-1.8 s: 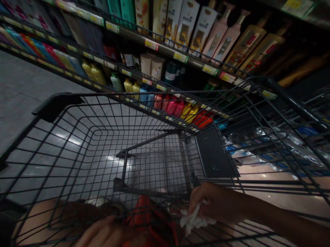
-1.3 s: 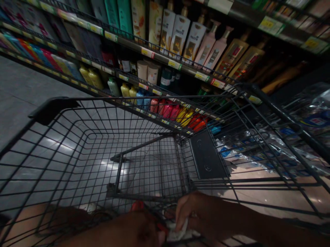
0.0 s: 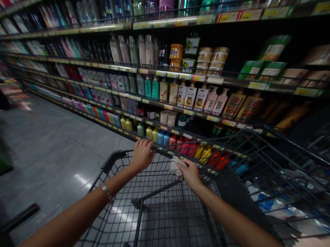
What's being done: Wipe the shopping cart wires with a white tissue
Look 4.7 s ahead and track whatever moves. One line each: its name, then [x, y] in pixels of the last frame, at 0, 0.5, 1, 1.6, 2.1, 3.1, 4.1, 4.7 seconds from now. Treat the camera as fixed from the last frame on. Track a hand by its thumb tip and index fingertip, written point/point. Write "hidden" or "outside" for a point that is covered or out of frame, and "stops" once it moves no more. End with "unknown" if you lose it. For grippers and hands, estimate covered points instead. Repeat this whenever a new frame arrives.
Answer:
crumpled white tissue: [177, 167] [184, 145] [179, 158] [183, 155] [167, 168] hidden [154, 175] [150, 168]
left hand: [153, 153]/[154, 145] [153, 160]/[152, 152] [151, 156]/[149, 155] [153, 156]/[146, 159] [153, 155]/[147, 158] [154, 157]/[148, 158] [139, 161]/[134, 163] [136, 166]/[135, 165]
right hand: [179, 165]/[177, 162] [186, 147]/[180, 143] [181, 161]/[180, 158] [183, 156]/[183, 154] [165, 167]/[170, 164] unknown

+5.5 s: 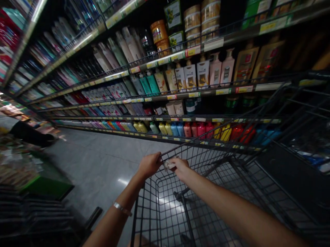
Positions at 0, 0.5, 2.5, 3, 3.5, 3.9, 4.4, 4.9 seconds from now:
crumpled white tissue: [169, 165] [168, 157] [186, 169] [186, 161] [188, 162] [189, 163] [192, 160] [194, 148]
left hand: [160, 162]/[159, 163] [160, 161]/[161, 160] [171, 158]/[171, 152] [171, 157]/[170, 152] [169, 155]/[169, 151] stops
right hand: [169, 163]/[172, 159] [168, 151]/[172, 149] [185, 167]/[189, 165] [188, 157]/[190, 154] unknown

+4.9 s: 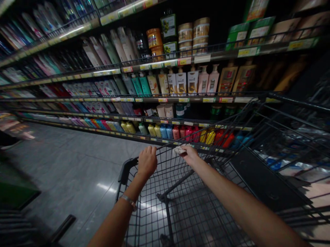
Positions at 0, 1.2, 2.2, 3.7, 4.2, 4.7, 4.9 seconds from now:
crumpled white tissue: [179, 150] hidden hidden [194, 163] [191, 155] [196, 144] [199, 154]

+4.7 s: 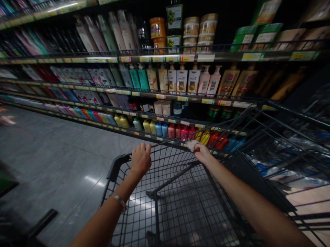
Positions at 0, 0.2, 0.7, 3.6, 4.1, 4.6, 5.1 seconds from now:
crumpled white tissue: [192, 145] [194, 156] [188, 160] [215, 140] [214, 144] [213, 147] [212, 150]
left hand: [146, 153]/[149, 150] [146, 154]/[150, 149] [146, 154]/[150, 150] [183, 146]/[183, 132] [183, 147]/[183, 133] [184, 145]/[184, 132] [182, 142]/[185, 132]
right hand: [194, 149]/[194, 144] [195, 156]/[197, 153] [186, 157]/[192, 155] [214, 141]/[216, 139] unknown

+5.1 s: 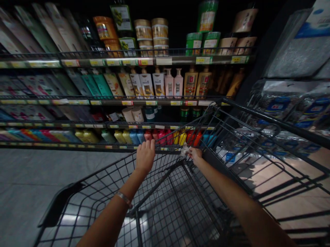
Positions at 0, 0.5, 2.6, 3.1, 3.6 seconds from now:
crumpled white tissue: [186, 152] [178, 163] [173, 165] hidden hidden
left hand: [152, 151]/[154, 141] [151, 150]/[153, 141] [151, 150]/[154, 140] [151, 160]/[154, 138] [121, 180]/[130, 153]
right hand: [187, 148]/[189, 148] [175, 160]/[179, 158] [171, 162]/[174, 159] unknown

